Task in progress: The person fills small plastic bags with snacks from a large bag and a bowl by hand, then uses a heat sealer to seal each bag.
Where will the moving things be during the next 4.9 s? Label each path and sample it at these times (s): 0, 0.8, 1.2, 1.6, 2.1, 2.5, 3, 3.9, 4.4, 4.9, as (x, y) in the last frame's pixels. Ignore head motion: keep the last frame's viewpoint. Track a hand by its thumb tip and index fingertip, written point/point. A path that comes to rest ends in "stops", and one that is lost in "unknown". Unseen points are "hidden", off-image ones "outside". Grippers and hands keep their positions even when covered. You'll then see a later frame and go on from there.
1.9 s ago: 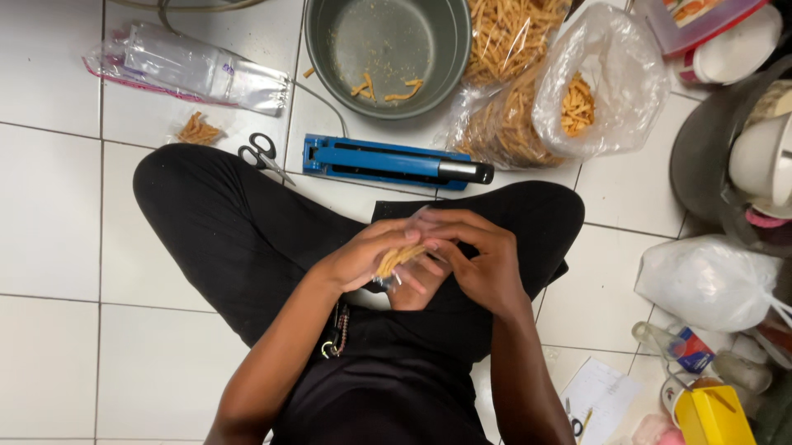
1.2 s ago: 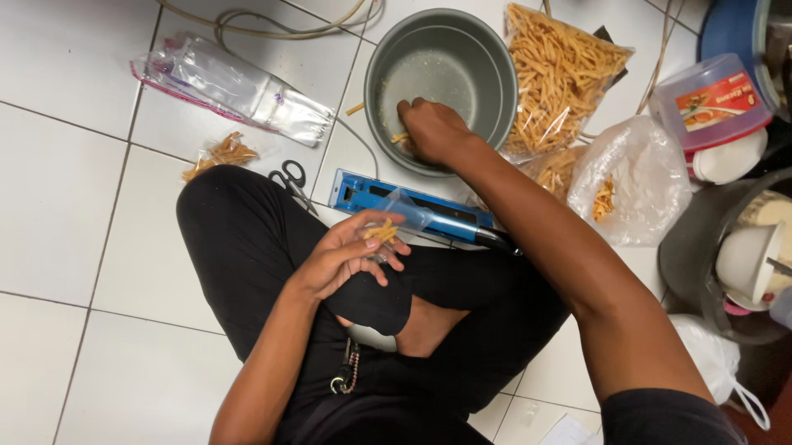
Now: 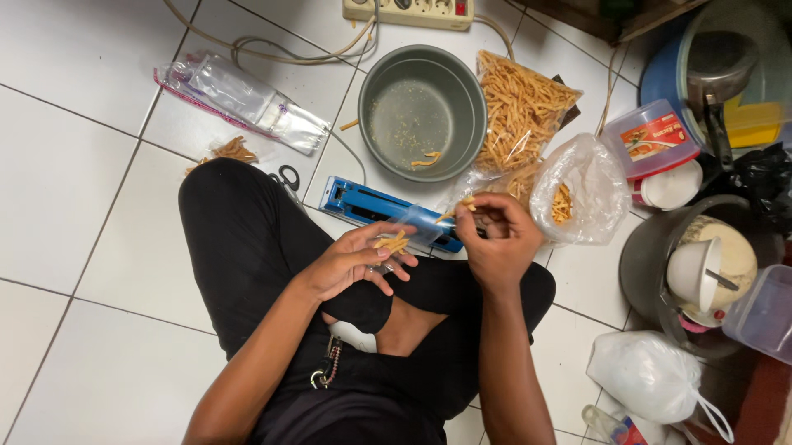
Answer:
small clear plastic snack bag: (403, 236) (421, 254) (420, 262) (415, 259) (399, 250) (399, 243) (397, 241) (398, 257) (394, 250) (427, 268)
pinch of yellow snack sticks: (457, 209) (472, 242) (449, 250) hidden hidden hidden hidden hidden hidden hidden
pinch of yellow snack sticks: (427, 159) (427, 159) (427, 159) (427, 159) (427, 159) (421, 153) (423, 140) hidden hidden hidden
left hand: (389, 253)/(411, 233) (410, 269)/(433, 243) (415, 272)/(438, 245) (406, 255)/(432, 233) (388, 251)/(407, 238) (392, 244)/(412, 234) (387, 241)/(407, 228) (387, 243)/(411, 232) (391, 247)/(411, 229) (424, 289)/(423, 218)
right hand: (459, 209)/(473, 201) (459, 245)/(468, 242) (445, 261)/(449, 248) (442, 281)/(424, 254) (448, 163)/(448, 146) (429, 159)/(434, 150) (430, 148)/(438, 142) (419, 254)/(407, 250) (415, 266)/(410, 249) (436, 277)/(437, 278)

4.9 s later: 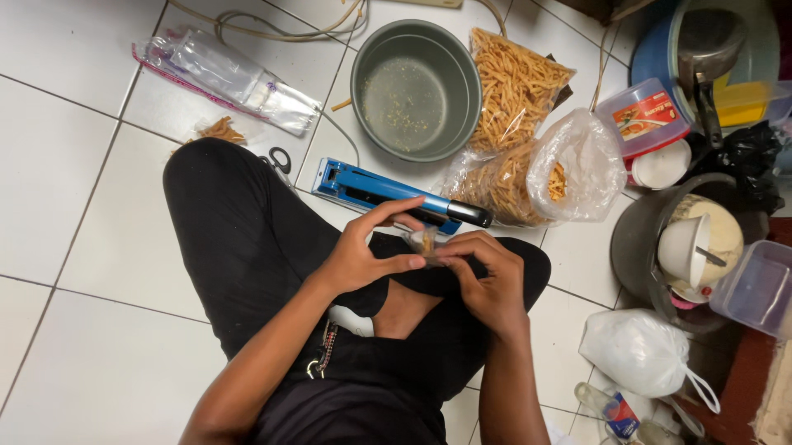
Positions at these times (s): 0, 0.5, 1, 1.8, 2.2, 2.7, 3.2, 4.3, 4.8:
small clear plastic snack bag: (427, 245) (425, 266) (421, 281) (404, 190) (404, 190) (405, 188) stops
left hand: (425, 266)/(422, 195) (438, 234)/(437, 230) (428, 273)/(430, 269) (391, 214)/(390, 214) stops
right hand: (436, 254)/(438, 255) (448, 244)/(452, 242) (437, 269)/(426, 281) (410, 220)/(406, 224) (410, 216)/(404, 220) (491, 235)/(481, 232) (459, 193)/(459, 206) (456, 191)/(445, 190) (455, 192)/(444, 190)

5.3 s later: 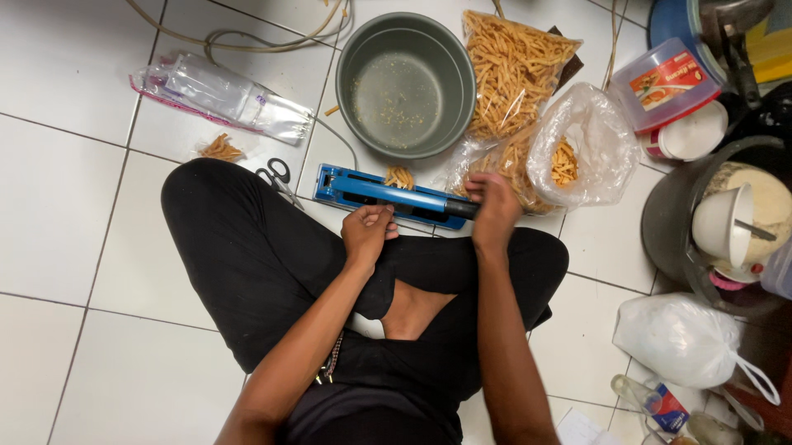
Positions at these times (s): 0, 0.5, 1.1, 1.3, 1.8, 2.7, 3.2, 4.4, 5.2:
small clear plastic snack bag: (398, 182) (398, 181) (403, 217) (418, 258) (409, 252) (390, 220) stops
left hand: (390, 211)/(389, 212) (390, 209)/(391, 210) (385, 219)/(397, 224) (400, 250)/(396, 229) (419, 269)/(415, 272) (396, 217)/(397, 224) (394, 218)/(396, 225) (395, 217)/(395, 224) (392, 215)/(387, 217)
right hand: (496, 176)/(473, 176) (405, 222)/(415, 208) (413, 228)/(416, 226) (434, 248)/(437, 249) (420, 234)/(422, 231) (447, 170)/(457, 187) (445, 170)/(450, 178) (445, 167)/(450, 177) (517, 231)/(492, 228)

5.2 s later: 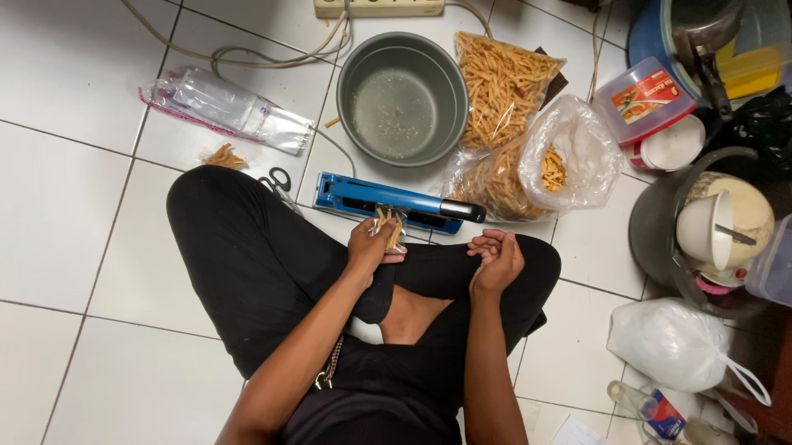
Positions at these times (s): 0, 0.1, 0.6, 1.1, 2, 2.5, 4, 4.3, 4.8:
small clear plastic snack bag: (389, 227) (388, 227) (404, 245) (386, 284) (189, 149) stops
handful of yellow snack sticks: hidden hidden hidden hidden hidden (552, 160) (581, 162) (596, 161) (423, 111)
left hand: (390, 219)/(386, 222) (390, 220)/(387, 222) (413, 244)/(408, 240) (387, 258)/(385, 256) (164, 178)/(167, 179) (288, 139)/(287, 138) (294, 144)/(287, 144) stops
right hand: (511, 234)/(487, 232) (508, 232)/(485, 230) (436, 236)/(426, 235) (394, 265)/(399, 260) (512, 183)/(536, 175) (551, 169)/(549, 161) (574, 159)/(584, 152) (595, 160)/(595, 154) (422, 110)/(430, 100)

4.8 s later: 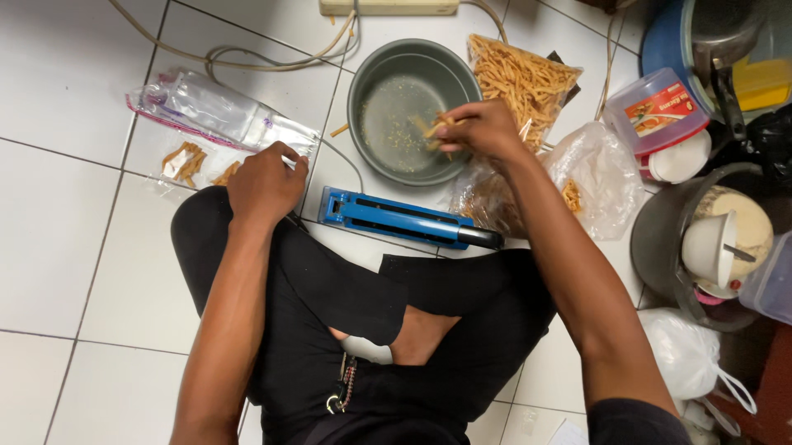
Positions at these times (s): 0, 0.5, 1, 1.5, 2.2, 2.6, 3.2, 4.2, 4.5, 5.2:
handful of yellow snack sticks: (438, 130) (406, 142) stops
left hand: (302, 163)/(295, 166) (302, 161)/(295, 165) (299, 163)/(291, 164) (302, 164)/(294, 164) (296, 162)/(288, 162) (298, 162)/(290, 162) (298, 161)/(291, 162) (281, 154)/(248, 131) (282, 127)/(227, 113) (270, 138)/(265, 132)
right hand: (438, 130)/(445, 118) (545, 103)/(536, 106) (558, 198)/(558, 197) (554, 215)/(548, 208) (549, 215)/(552, 218) (555, 209)/(557, 203) (446, 142)/(446, 137) (596, 267)/(579, 271) (595, 272)/(579, 274) (574, 282)/(560, 283)

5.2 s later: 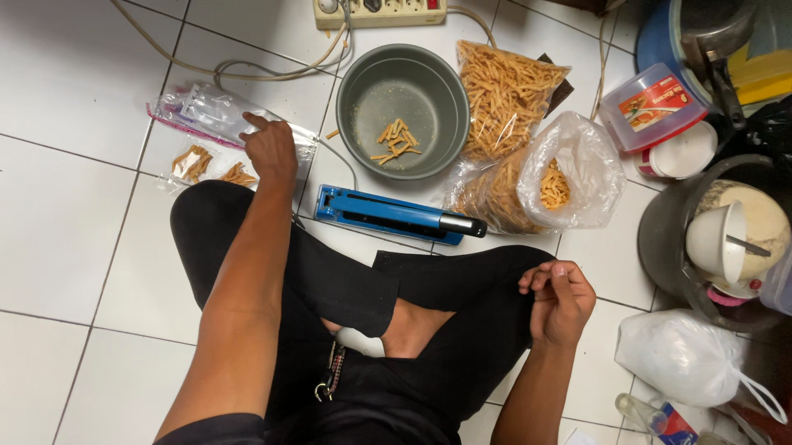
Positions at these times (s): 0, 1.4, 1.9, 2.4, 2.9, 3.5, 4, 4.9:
small clear plastic snack bag: hidden (361, 233) (379, 253) (400, 260) (398, 259) (391, 254) (393, 249) (399, 246)
pinch of yellow snack sticks: hidden hidden hidden hidden hidden hidden (411, 153) (412, 246)
left hand: (273, 142)/(269, 136) (391, 260)/(385, 256) (395, 266)/(384, 281) (399, 297)/(386, 303) (381, 268)/(397, 230) (389, 270)/(400, 239) (392, 264)/(397, 238) (394, 258)/(390, 235)
right hand: (559, 266)/(545, 268) (384, 276)/(390, 267) (405, 275)/(410, 253) (417, 260)/(418, 259) (416, 261)/(416, 255) (412, 146)/(411, 133) (417, 158)/(425, 155) (427, 254)/(433, 250)

